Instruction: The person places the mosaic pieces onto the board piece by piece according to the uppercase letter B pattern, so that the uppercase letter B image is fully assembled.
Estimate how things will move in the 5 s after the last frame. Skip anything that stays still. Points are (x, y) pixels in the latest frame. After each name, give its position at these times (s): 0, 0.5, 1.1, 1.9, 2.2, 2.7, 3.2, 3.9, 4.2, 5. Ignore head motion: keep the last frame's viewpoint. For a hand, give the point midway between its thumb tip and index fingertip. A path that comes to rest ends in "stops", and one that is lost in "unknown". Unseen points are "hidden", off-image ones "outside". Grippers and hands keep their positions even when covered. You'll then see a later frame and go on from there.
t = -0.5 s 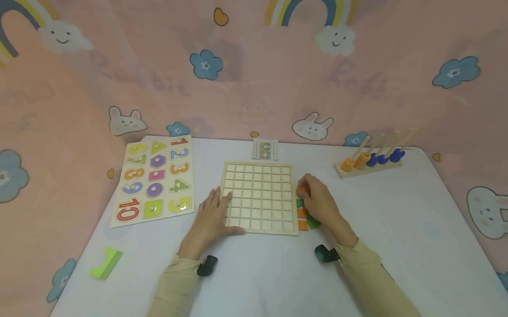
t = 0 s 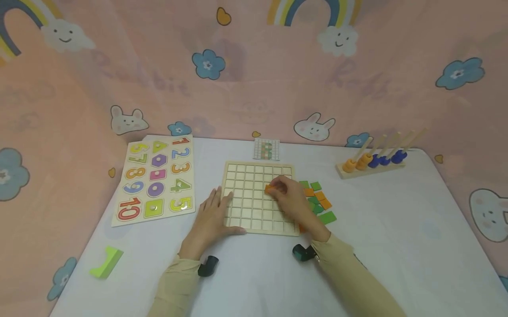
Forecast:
orange square tile: (270, 189) (253, 178) (249, 176) stops
green square tile: (304, 184) (304, 184) (304, 184) (304, 184) (304, 184) (302, 183) (301, 184) (271, 182) (263, 178) (258, 177)
right hand: (276, 188) (260, 176) (258, 174) (305, 183) (313, 185) (307, 184) (308, 183) (280, 180) (273, 175) (267, 175)

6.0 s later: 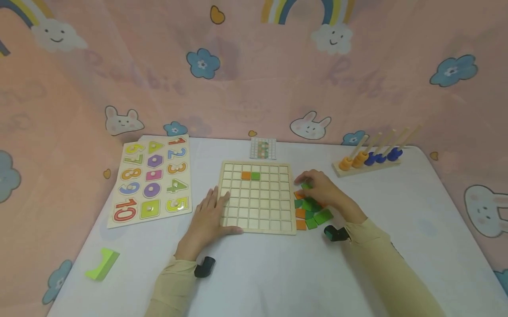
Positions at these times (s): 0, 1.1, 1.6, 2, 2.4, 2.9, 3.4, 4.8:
dark green quarter-circle tile: (312, 200) (312, 200) (316, 201) (315, 200) (313, 200) (313, 199) (297, 183) (264, 176)
right hand: (303, 187) (321, 201) (322, 201) (321, 200) (319, 200) (318, 199) (303, 184) (273, 176)

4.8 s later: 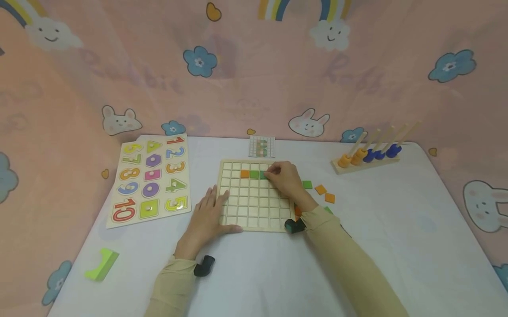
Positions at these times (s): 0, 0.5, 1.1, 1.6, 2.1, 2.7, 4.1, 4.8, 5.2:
green square tile: (307, 184) (307, 184) (307, 184) (307, 184) (306, 183) (282, 181) (245, 183) stops
right hand: (272, 174) (275, 174) (305, 174) (314, 182) (312, 183) (289, 181) (254, 182) (255, 185) (260, 189)

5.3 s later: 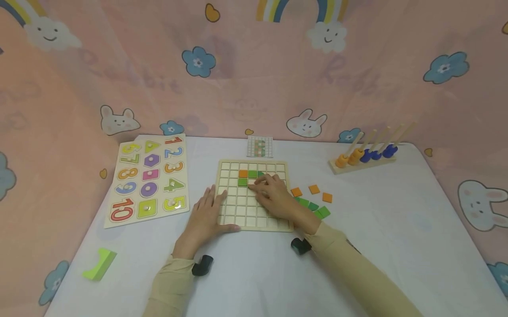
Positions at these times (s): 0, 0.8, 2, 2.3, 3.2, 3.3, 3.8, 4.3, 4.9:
orange square tile: (296, 192) (296, 192) (290, 189) (278, 185) (262, 183) stops
right hand: (259, 190) (298, 188) (294, 184) (283, 182) (270, 179) (270, 179) (280, 183) (303, 186) (317, 192)

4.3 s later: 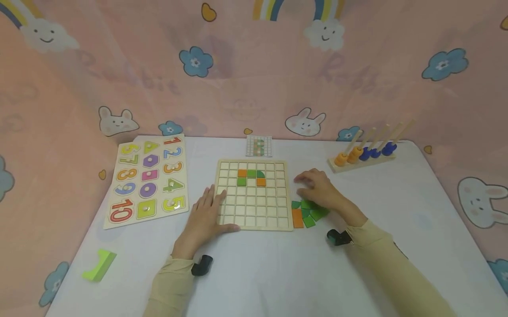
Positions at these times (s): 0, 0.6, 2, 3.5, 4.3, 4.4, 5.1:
orange square tile: (316, 190) (315, 191) (243, 191) stops
right hand: (302, 185) (317, 191) (249, 190) (272, 189) (312, 194) (316, 197) (329, 209)

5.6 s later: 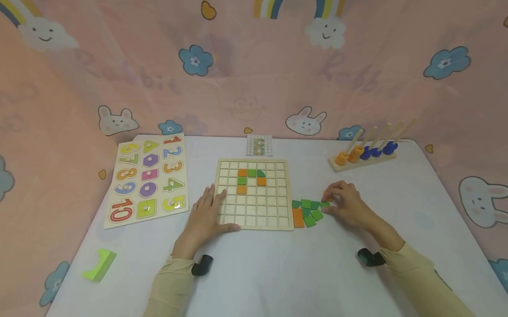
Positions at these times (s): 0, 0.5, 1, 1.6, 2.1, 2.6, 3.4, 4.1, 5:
green square tile: (325, 205) (324, 203) (304, 195) (264, 193) (252, 189) stops
dark green mosaic tile: (315, 205) (315, 205) (315, 205) (315, 205) (315, 205) (315, 205) (315, 205) (314, 203) (277, 192)
right hand: (328, 206) (328, 205) (306, 197) (272, 191) (260, 188) (265, 189) (313, 195) (318, 204) (285, 191)

